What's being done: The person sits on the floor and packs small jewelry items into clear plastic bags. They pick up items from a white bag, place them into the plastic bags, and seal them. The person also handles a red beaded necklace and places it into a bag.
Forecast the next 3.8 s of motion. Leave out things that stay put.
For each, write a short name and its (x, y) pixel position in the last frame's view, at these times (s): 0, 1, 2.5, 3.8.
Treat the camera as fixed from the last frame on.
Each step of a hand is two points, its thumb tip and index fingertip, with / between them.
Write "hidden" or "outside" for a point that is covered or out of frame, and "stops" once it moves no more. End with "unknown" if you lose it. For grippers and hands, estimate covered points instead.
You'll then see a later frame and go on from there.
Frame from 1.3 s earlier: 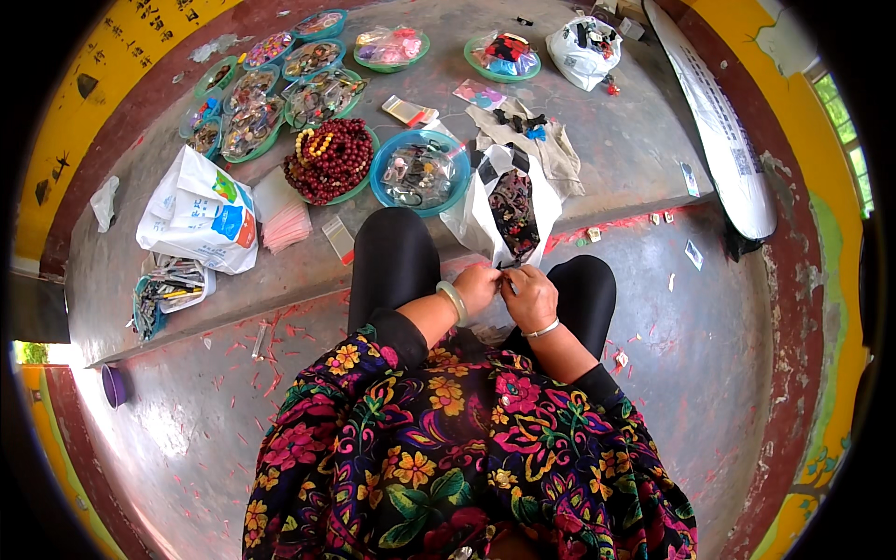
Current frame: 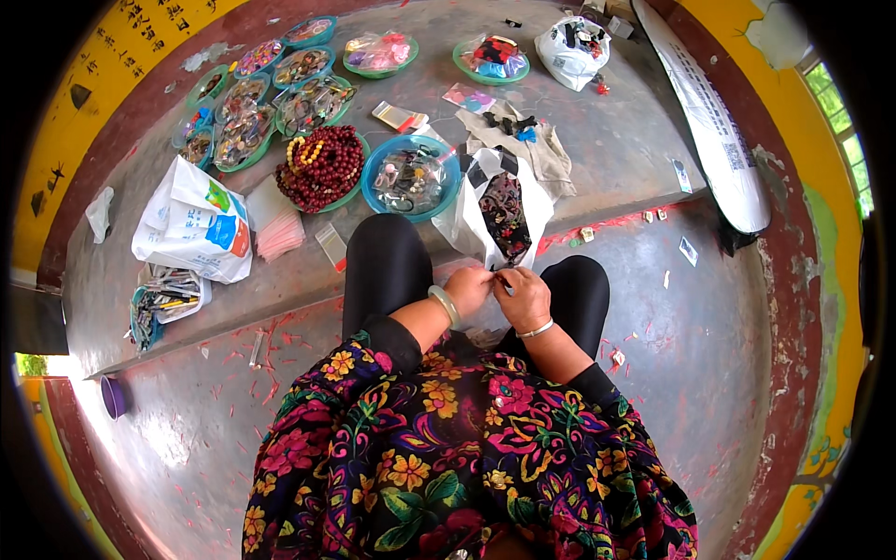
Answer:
right hand: (502, 281)/(504, 276) (521, 266)/(517, 267) (627, 338)/(628, 332) (645, 317)/(637, 313)

